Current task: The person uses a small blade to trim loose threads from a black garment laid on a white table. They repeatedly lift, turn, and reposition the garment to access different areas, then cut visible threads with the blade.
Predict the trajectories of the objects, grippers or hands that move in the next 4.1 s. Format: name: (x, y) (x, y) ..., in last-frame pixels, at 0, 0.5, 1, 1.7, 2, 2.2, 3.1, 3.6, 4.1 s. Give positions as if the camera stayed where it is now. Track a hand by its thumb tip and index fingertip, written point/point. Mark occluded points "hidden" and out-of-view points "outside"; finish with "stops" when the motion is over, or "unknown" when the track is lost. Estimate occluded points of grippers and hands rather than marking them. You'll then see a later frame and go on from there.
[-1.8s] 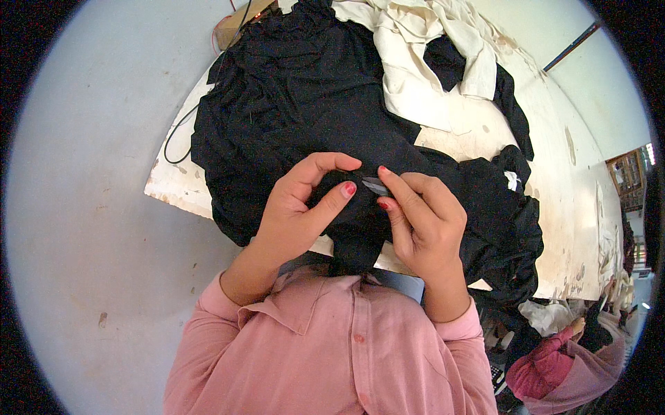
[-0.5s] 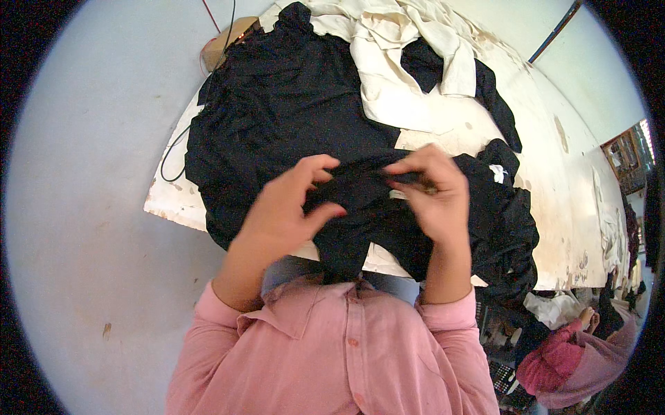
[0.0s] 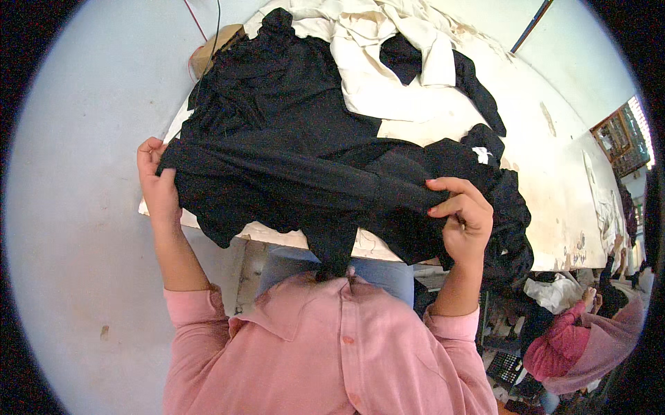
black garment: (348, 192) (363, 197) (366, 185) (350, 177) (346, 174) (345, 176) (334, 181) (377, 193) (361, 174)
small thread snips: (459, 193) (509, 218) (438, 226) (381, 202) (381, 199) (388, 200) (510, 179) (500, 172) (545, 181)
left hand: (179, 168)/(168, 136) (171, 175)/(168, 158) (365, 247)/(373, 228) (364, 212)/(365, 202) (362, 209)/(366, 197) (360, 209)/(366, 197) (182, 150)/(166, 121) (371, 167)/(375, 154) (213, 127)/(203, 123)
right hand: (447, 214)/(439, 210) (481, 211)/(490, 209) (422, 223)/(419, 210) (390, 214)/(389, 183) (388, 210)/(385, 183) (385, 211)/(390, 176) (487, 175)/(488, 171) (468, 165)/(467, 169) (529, 168)/(525, 169)

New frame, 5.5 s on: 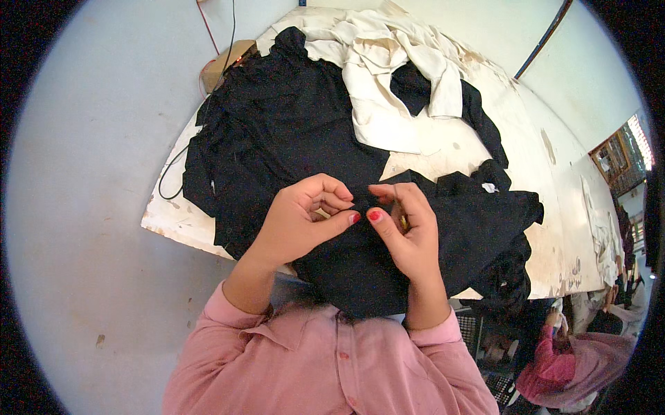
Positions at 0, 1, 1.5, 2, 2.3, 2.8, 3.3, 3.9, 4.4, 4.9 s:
black garment: (369, 249) (367, 252) (368, 247) (368, 248) (368, 247) (367, 250) (377, 252) (377, 267) (374, 268) (411, 242)
small thread snips: (402, 221) (374, 217) (385, 210) (378, 208) (379, 207) (377, 207) (399, 214) (388, 240) (410, 246) (557, 218)
left hand: (352, 218)/(350, 198) (348, 223)/(357, 211) (349, 212)/(352, 201) (355, 209)/(353, 201) (353, 209)/(351, 198) (354, 212)/(353, 201) (357, 228)/(361, 222) (359, 247)/(365, 242) (361, 248)/(367, 242) (309, 209)/(300, 203)
right hand: (364, 210)/(376, 188) (373, 228)/(370, 198) (387, 220)/(386, 194) (382, 220)/(383, 194) (382, 220)/(382, 194) (382, 218)/(381, 195) (400, 225)/(404, 198) (392, 249)/(392, 227) (388, 247)/(397, 218) (545, 195)/(540, 181)

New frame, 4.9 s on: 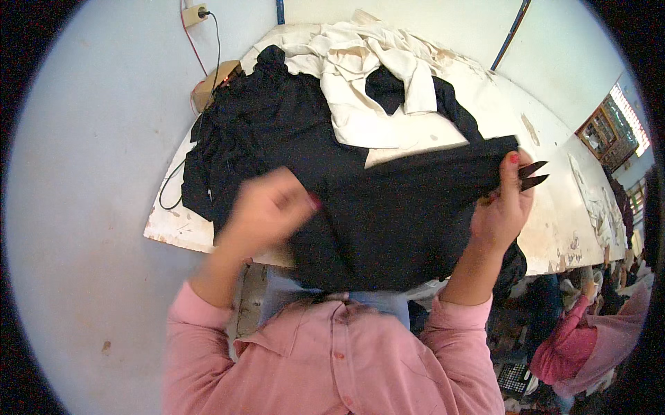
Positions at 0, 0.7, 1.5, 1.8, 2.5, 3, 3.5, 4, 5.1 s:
black garment: (390, 218) (372, 193) (388, 186) (384, 181) (364, 206) (379, 219) (374, 221) (373, 219) (369, 211)
small thread snips: (528, 176) (541, 188) (561, 177) (593, 202) (554, 208) (471, 197) (417, 209) (422, 211) (481, 206)
left hand: (297, 202)/(289, 197) (219, 155)/(223, 156) (249, 131)/(257, 117) (240, 178)/(255, 145) (203, 135)/(203, 133) (367, 171)/(362, 162) (361, 197)/(367, 186) (378, 199)/(374, 187) (371, 184)/(381, 173)
right hand: (510, 157)/(505, 146) (534, 172)/(532, 168) (520, 169)/(512, 133) (578, 189)/(569, 171) (540, 201)/(537, 193) (455, 188)/(458, 177) (409, 208)/(411, 191) (414, 205)/(418, 191) (479, 225)/(464, 233)

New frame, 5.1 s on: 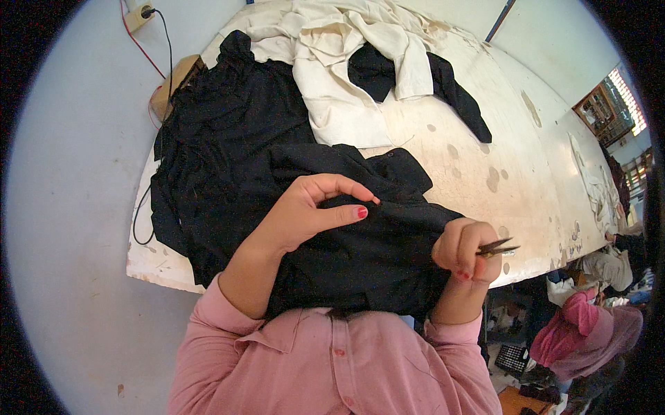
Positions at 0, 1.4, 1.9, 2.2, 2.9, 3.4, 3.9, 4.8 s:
black garment: (359, 244) (345, 246) (350, 241) (350, 241) (350, 240) (349, 239) (352, 240) (343, 240)
small thread snips: (492, 249) (397, 216) (464, 200) (427, 199) (379, 191) (374, 193) (427, 199) (406, 260)
left hand: (359, 211)/(371, 194) (355, 198)/(358, 185) (352, 186)/(352, 183) (350, 188)/(361, 188) (350, 188)/(362, 188) (354, 192)/(366, 192) (352, 187)/(362, 191) (347, 173)/(360, 188)
right hand: (488, 276)/(469, 277) (368, 206)/(375, 193) (450, 214)/(436, 215) (413, 208)/(412, 167) (389, 205)/(386, 170) (377, 205)/(376, 171) (401, 204)/(414, 153) (383, 306)/(364, 229)

